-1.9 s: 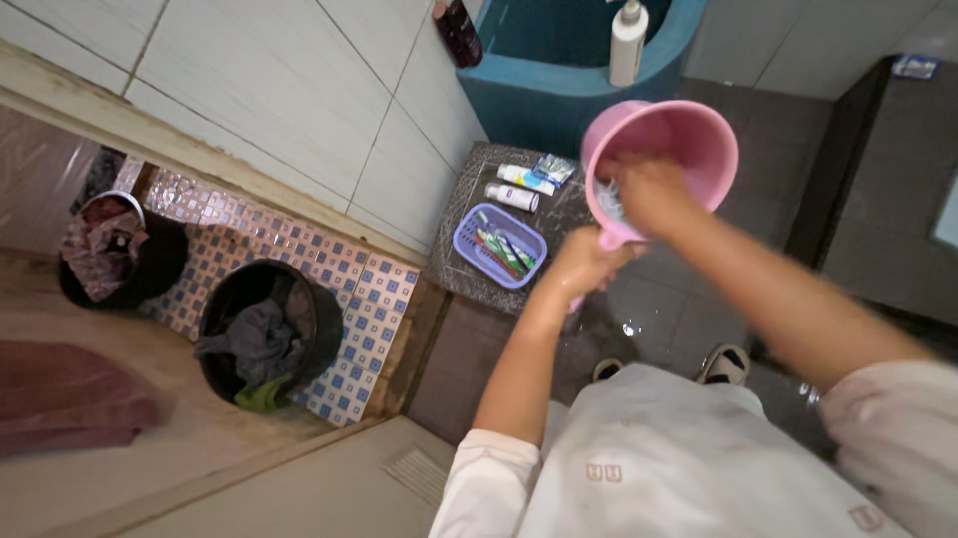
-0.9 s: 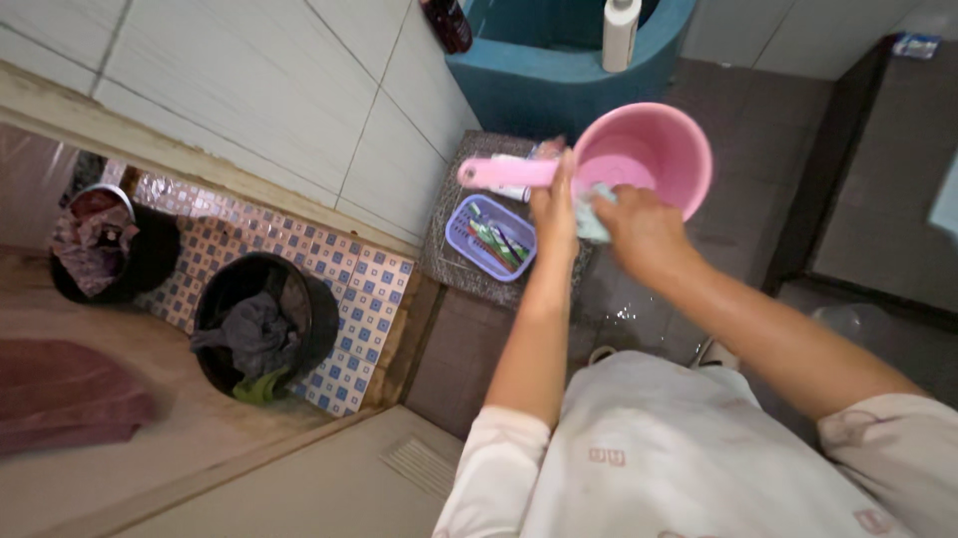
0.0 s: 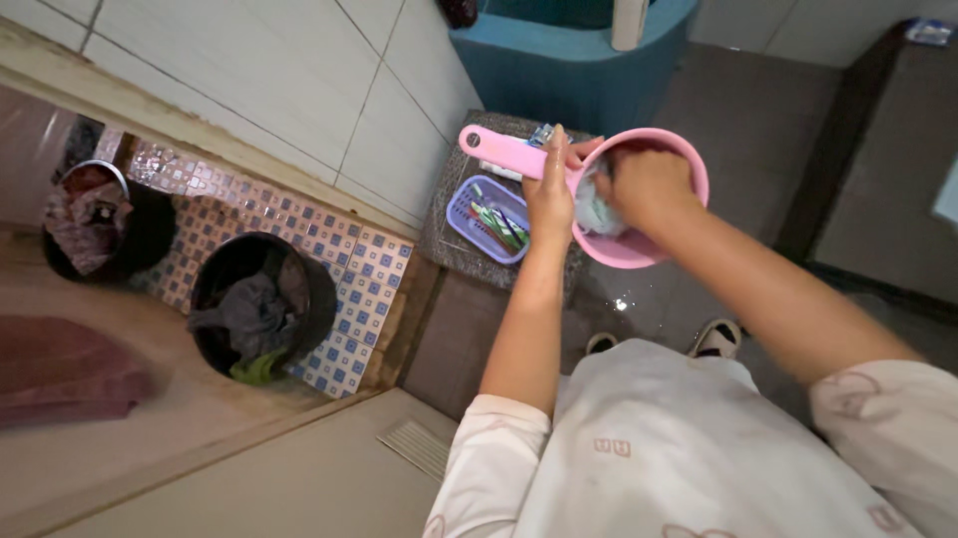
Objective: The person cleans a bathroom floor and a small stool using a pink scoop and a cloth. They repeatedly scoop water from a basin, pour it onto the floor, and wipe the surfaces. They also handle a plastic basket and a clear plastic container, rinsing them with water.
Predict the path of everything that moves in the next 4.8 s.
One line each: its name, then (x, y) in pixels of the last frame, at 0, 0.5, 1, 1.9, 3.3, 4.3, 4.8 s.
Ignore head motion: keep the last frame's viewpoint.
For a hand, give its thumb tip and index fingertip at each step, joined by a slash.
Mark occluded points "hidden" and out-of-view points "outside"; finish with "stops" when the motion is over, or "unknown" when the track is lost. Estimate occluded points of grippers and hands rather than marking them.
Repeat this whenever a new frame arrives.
pink plastic water scoop: (638, 196) (633, 183) (621, 188) (597, 193) (597, 196) (576, 192) (576, 188)
pale green mesh scrubbing cloth: (596, 206) (614, 194) (632, 182) (563, 226) (552, 224) (542, 221) (532, 206)
left hand: (554, 135)/(571, 162) (539, 127)/(554, 160) (517, 132)/(531, 174) (484, 139)/(504, 184) (482, 131)/(501, 180) (449, 124)/(470, 169) (447, 130)/(473, 175)
right hand: (598, 183)/(615, 171) (576, 198)/(581, 175) (576, 199)/(584, 181) (548, 203)/(552, 183) (545, 198)/(558, 184) (564, 246)/(543, 230) (521, 206)/(517, 177)

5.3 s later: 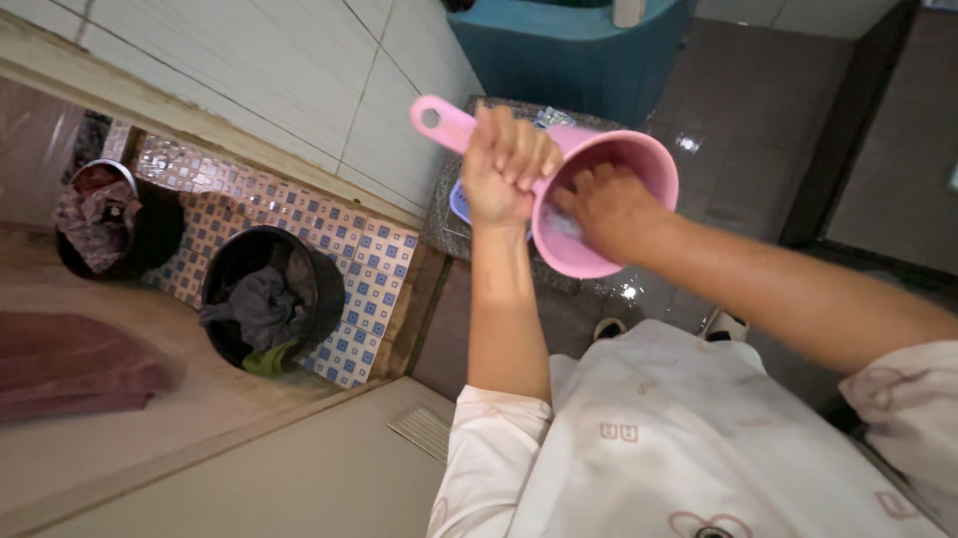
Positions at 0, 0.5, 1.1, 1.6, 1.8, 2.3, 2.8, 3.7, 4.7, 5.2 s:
pink plastic water scoop: (603, 199) (590, 175) (573, 138) (585, 152) (591, 151) (611, 159) (620, 161) (653, 123) (647, 147) (657, 138)
pale green mesh scrubbing cloth: (563, 220) (551, 220) (556, 176) (542, 179) (554, 168) (585, 190) (596, 184) (622, 171) (603, 180) (650, 162)
left hand: (480, 107)/(500, 161) (437, 110)/(467, 157) (504, 139)/(479, 119) (540, 186)/(498, 141) (543, 167)/(529, 139) (559, 176)/(573, 143) (573, 171)/(586, 146) (599, 149)/(598, 128) (587, 187)/(566, 123) (609, 170)/(589, 113)
right hand: (583, 221)/(564, 199) (577, 243)/(554, 197) (546, 213)/(560, 162) (540, 201)/(536, 152) (557, 180)/(554, 160) (586, 196)/(586, 160) (603, 187)/(597, 157) (647, 227)/(606, 186) (608, 195)/(603, 159) (674, 196)/(652, 149)

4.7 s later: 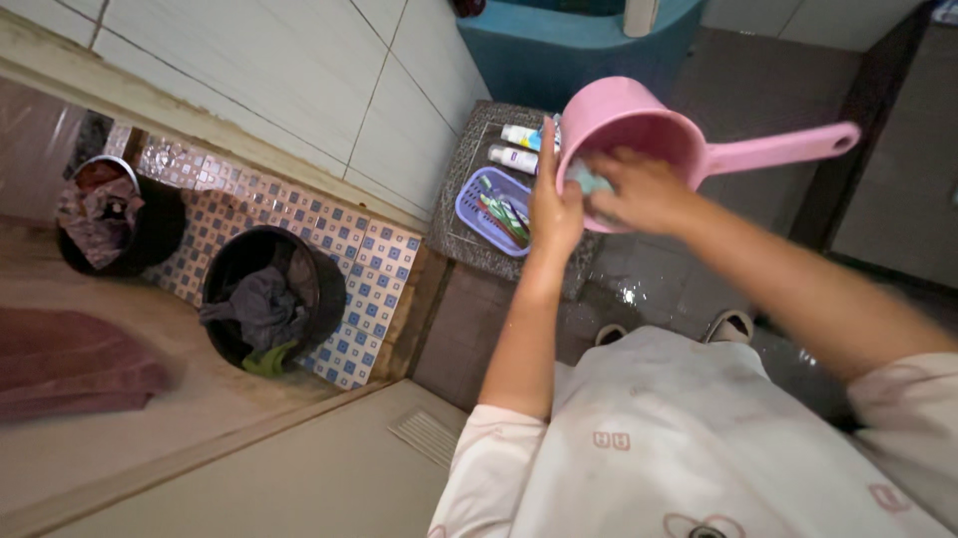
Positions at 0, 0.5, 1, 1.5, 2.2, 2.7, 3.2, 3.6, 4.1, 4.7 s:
pink plastic water scoop: (632, 146) (641, 138) (683, 146) (664, 150) (660, 145) (660, 137) (671, 160) (680, 151) (639, 143) (619, 134)
pale green mesh scrubbing cloth: (588, 179) (636, 162) (631, 167) (607, 157) (601, 161) (601, 163) (670, 122) (625, 163) (649, 120) (578, 153)
left hand: (573, 185)/(553, 121) (595, 169)/(576, 113) (616, 186)/(607, 125) (599, 190)/(591, 125) (596, 187)/(585, 124) (593, 182)/(585, 119) (608, 179)/(611, 116) (613, 180)/(622, 118) (580, 166)/(578, 105) (558, 170)/(553, 118)
right hand: (593, 194)/(588, 159) (657, 194)/(636, 148) (622, 155)/(631, 130) (611, 171)/(609, 133) (610, 170)/(606, 136) (621, 175)/(606, 148) (664, 191)/(622, 174) (632, 167)/(634, 129) (610, 179)/(593, 167) (585, 174)/(577, 142)

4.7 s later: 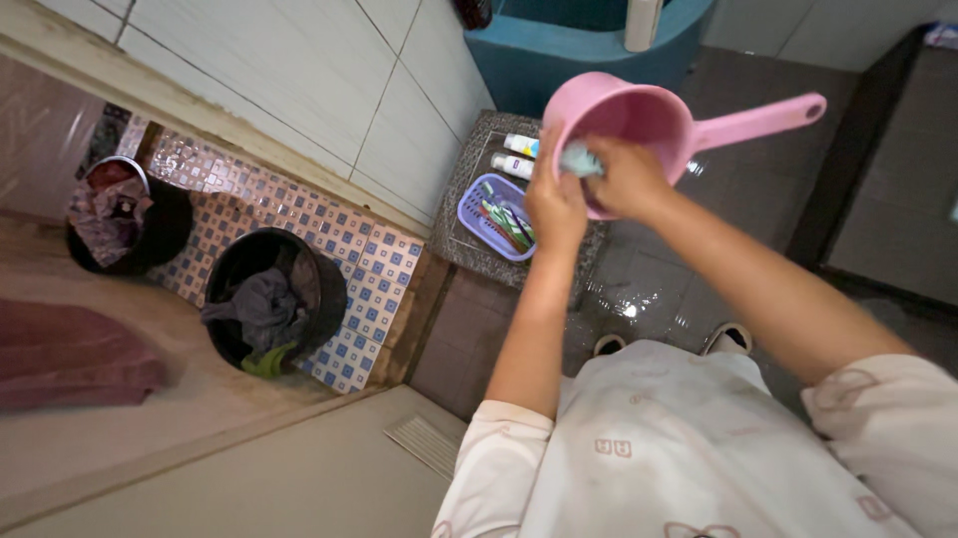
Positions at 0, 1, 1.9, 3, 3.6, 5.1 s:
pink plastic water scoop: (620, 140) (574, 141) (561, 214) (550, 278) (641, 315) (646, 330)
pale green mesh scrubbing cloth: (581, 158) hidden (572, 215) (516, 279) stops
clear plastic container: hidden (695, 179) (695, 179) (695, 179) (695, 179) (639, 388)
left hand: (560, 176)/(555, 125) (520, 169)/(510, 118) (542, 239)/(532, 219) (540, 301)/(528, 290) (622, 326)/(615, 310) (637, 359)/(645, 348)
right hand: (588, 180)/(580, 148) (546, 156)/(531, 139) (595, 216)/(590, 198) (569, 241)/(565, 236) (692, 340)/(693, 337) (641, 352)/(666, 366)

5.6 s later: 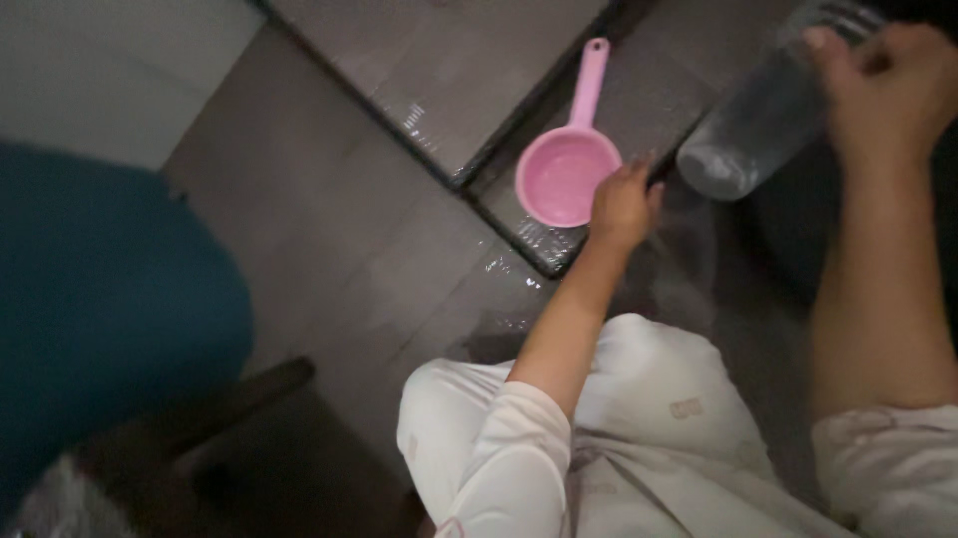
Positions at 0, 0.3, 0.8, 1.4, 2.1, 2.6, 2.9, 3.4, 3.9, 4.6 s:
pink plastic water scoop: (569, 176) (571, 155) (571, 155) (571, 155) (570, 175) (562, 181) (558, 181) (603, 145) (636, 153) (612, 156)
clear plastic container: (771, 108) outside hidden hidden (756, 177) (618, 241) (620, 212) (666, 272) (704, 248) (719, 268)
left hand: (657, 189)/(653, 152) (812, 171)/(814, 132) (801, 162)/(804, 131) (751, 148)/(759, 122) (584, 181)/(584, 167) (579, 217)/(573, 202) (589, 221)/(598, 212) (621, 179)/(616, 160) (589, 145)/(596, 144) (541, 160)/(550, 158)
right hand: (823, 78)/(856, 87) (825, 148)/(875, 118) (755, 197)/(761, 170) (810, 165)/(821, 159) (734, 189)/(789, 188) (573, 210)/(598, 196) (604, 214)/(627, 195) (621, 233)/(637, 208) (652, 211)/(675, 199) (648, 224)/(666, 207)

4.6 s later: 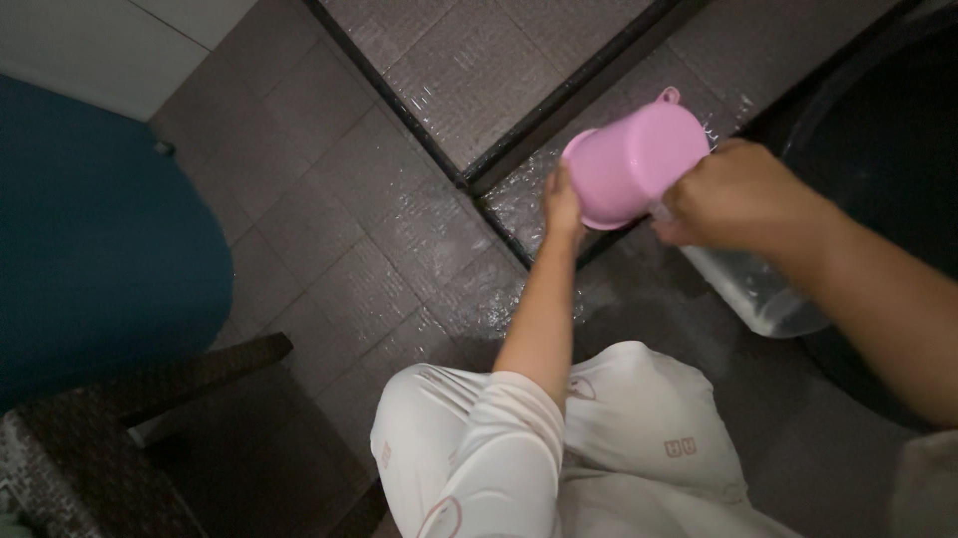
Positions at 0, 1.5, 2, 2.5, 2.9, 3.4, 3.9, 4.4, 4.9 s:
pink plastic water scoop: (635, 164) (534, 210) (665, 162) (881, 196) (873, 124) (733, 63) (668, 75) (847, 74) (860, 254)
clear plastic container: (751, 276) (636, 125) (630, 134) (624, 144) (621, 150) (614, 152) (602, 159) (584, 149) (591, 223)
left hand: (562, 162)/(570, 162) (474, 206)/(491, 200) (585, 124)/(596, 127) (625, 167)/(638, 139) (642, 180)/(641, 168) (632, 174)/(638, 159) (612, 170)/(619, 163) (598, 180)/(605, 177) (559, 202)/(560, 200)
right hand: (670, 232)/(690, 218) (624, 149)/(627, 143) (688, 130)/(706, 105) (801, 258)/(823, 245) (813, 203)/(816, 207) (651, 131)/(657, 131) (652, 161)/(679, 159) (762, 143)/(771, 133) (648, 180)/(649, 190)

